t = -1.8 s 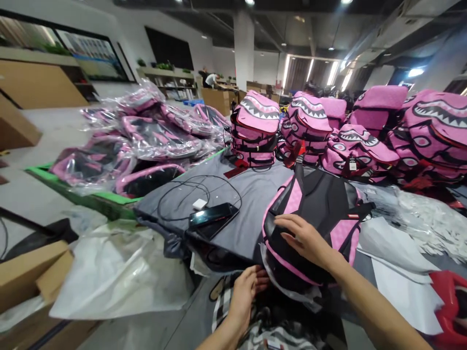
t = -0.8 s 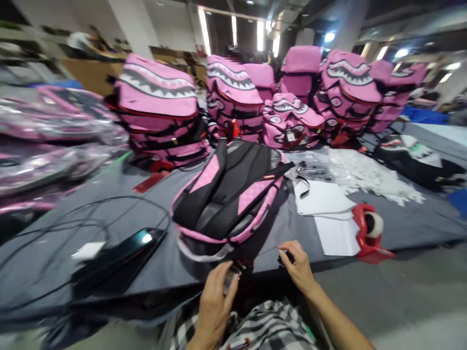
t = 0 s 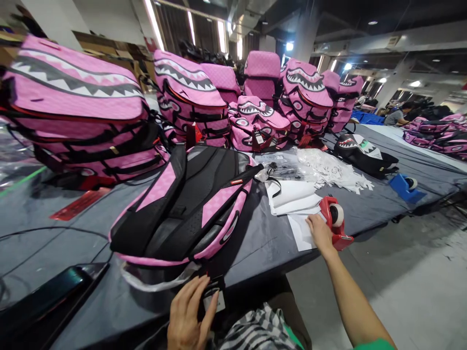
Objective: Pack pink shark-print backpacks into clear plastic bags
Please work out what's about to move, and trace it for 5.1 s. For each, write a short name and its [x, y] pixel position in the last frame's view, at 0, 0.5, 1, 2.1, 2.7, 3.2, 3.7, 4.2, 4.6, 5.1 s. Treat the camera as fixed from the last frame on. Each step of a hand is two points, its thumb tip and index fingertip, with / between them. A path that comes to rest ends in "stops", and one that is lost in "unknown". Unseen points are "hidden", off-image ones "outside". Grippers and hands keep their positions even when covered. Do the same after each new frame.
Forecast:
white translucent wrapping sheet: [305, 228] [279, 287] [262, 272] [214, 276] [206, 287] [202, 289] [196, 304] [203, 296] [205, 299] [198, 306]
left hand: [214, 295]/[210, 278] [278, 273]/[274, 272] [250, 253]/[258, 264] [228, 279]/[231, 272] unknown
right hand: [307, 219]/[306, 223] [285, 274]/[283, 259] [265, 246]/[265, 248] [210, 250]/[216, 257] [206, 266]/[207, 256] [196, 255]/[205, 258] [203, 275]/[197, 275] [203, 262]/[203, 258] [206, 256]/[204, 262] [200, 269]/[201, 273]

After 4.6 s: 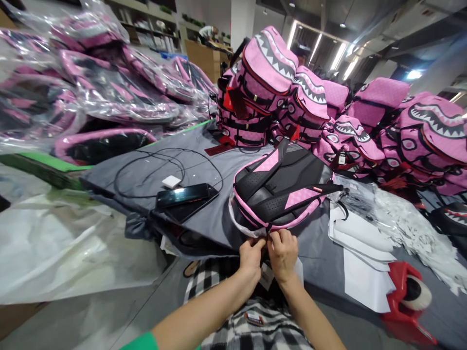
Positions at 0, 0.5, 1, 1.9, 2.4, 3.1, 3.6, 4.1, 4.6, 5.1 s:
white translucent wrapping sheet: [267, 264] [267, 266] [272, 264] [282, 267] [279, 266] [275, 265] [275, 264] [273, 260] [273, 270] [267, 272]
strip of clear tape: hidden hidden hidden [424, 327] [424, 342] [272, 236] [275, 241] [271, 240] hidden hidden
left hand: [268, 237]/[264, 235] [270, 240]/[269, 240] [273, 236]/[274, 235] [273, 242]/[268, 241] [274, 240]/[266, 241] [277, 239]/[274, 240] [272, 236]/[272, 236] [271, 236]/[270, 237] [268, 247]/[265, 240] [253, 232]/[253, 234]
right hand: [274, 233]/[270, 236] [268, 240]/[267, 243] [273, 234]/[271, 242] [430, 320]/[415, 326] [423, 342]/outside [275, 234]/[275, 239] [282, 238]/[277, 239] [277, 240]/[273, 238] [267, 235]/[270, 241] [264, 232]/[262, 239]

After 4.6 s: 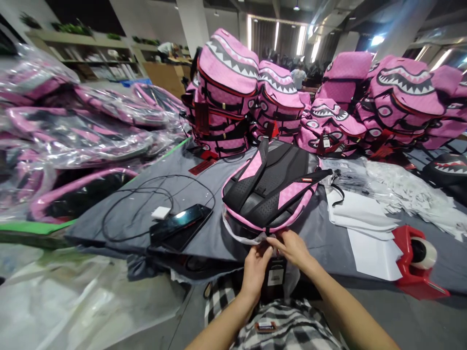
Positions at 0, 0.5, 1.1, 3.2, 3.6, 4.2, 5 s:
pink and black shark backpack: [270, 190] [270, 190] [272, 189] [276, 208] [274, 208] [284, 203] [282, 203]
left hand: [271, 249]/[268, 242] [253, 239]/[254, 241] [240, 238]/[244, 234] unknown
right hand: [269, 238]/[273, 242] [263, 236]/[264, 244] [256, 244]/[253, 239] [242, 179]/[247, 182] [240, 164]/[235, 157] [284, 236]/[285, 238] [309, 184]/[309, 181]

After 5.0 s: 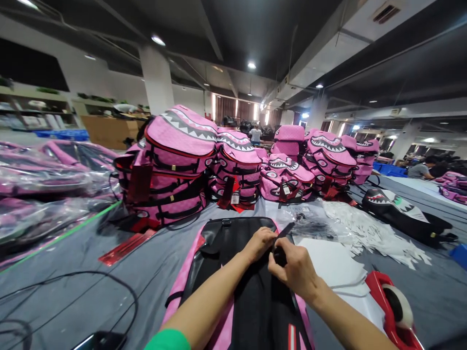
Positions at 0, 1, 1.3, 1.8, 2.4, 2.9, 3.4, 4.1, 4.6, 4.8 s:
pink and black shark backpack: [244, 290] [236, 324] [242, 292] [235, 308] [237, 327] [236, 307] [234, 284] [232, 296] [236, 302] [233, 300]
left hand: [275, 240]/[278, 244] [287, 287]/[286, 302] [245, 280]/[230, 311] [218, 241]/[218, 229] [228, 249]/[224, 247] [253, 254]/[236, 240] [240, 252]/[237, 240] [249, 307]/[245, 311] [244, 322]/[250, 309] [239, 301]/[239, 270]
right hand: [273, 255]/[272, 252] [264, 216]/[267, 209] [248, 227]/[251, 214] [243, 239]/[245, 227] [246, 247]/[249, 240] [245, 234]/[248, 231] [257, 228]/[255, 222] [232, 299]/[231, 275] [231, 341]/[228, 335] outside

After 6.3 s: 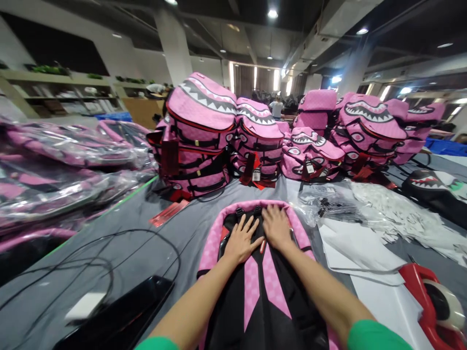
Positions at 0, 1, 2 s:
clear plastic bag: hidden [327, 182] [269, 226]
left hand: [261, 236]/[258, 219] [267, 243]/[268, 230] [256, 246]/[259, 235]
right hand: [264, 215]/[261, 203] [346, 158]/[343, 165] [301, 213]/[302, 216]

